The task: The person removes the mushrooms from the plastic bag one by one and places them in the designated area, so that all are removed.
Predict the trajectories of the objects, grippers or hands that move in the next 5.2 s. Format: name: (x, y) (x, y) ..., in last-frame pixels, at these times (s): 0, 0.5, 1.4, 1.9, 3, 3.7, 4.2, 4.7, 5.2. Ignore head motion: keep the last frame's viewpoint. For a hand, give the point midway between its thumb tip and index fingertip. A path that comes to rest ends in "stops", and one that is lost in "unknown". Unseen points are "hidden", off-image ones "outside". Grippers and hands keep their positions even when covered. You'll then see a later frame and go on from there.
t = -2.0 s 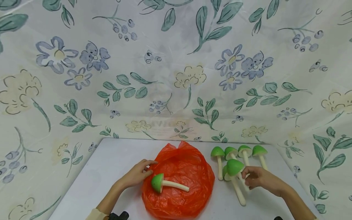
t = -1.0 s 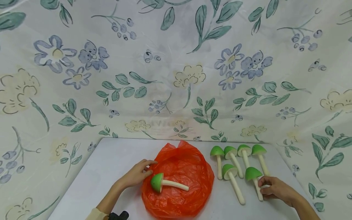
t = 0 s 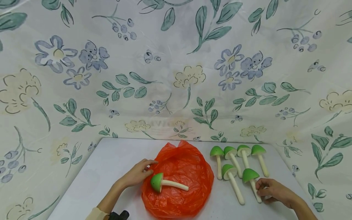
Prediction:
right hand: (246, 189) (243, 185) (227, 173) (213, 168) (180, 178) (171, 185) (173, 185) (175, 187) (176, 186)

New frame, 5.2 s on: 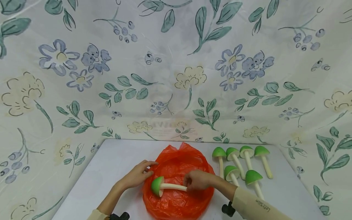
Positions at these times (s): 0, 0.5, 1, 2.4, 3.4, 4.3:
green-capped toy mushroom: (167, 186) (167, 184) (170, 179) (207, 157) (243, 149) (262, 157)
right hand: (178, 187) (178, 186) (181, 183) (206, 169) (236, 163) (255, 169)

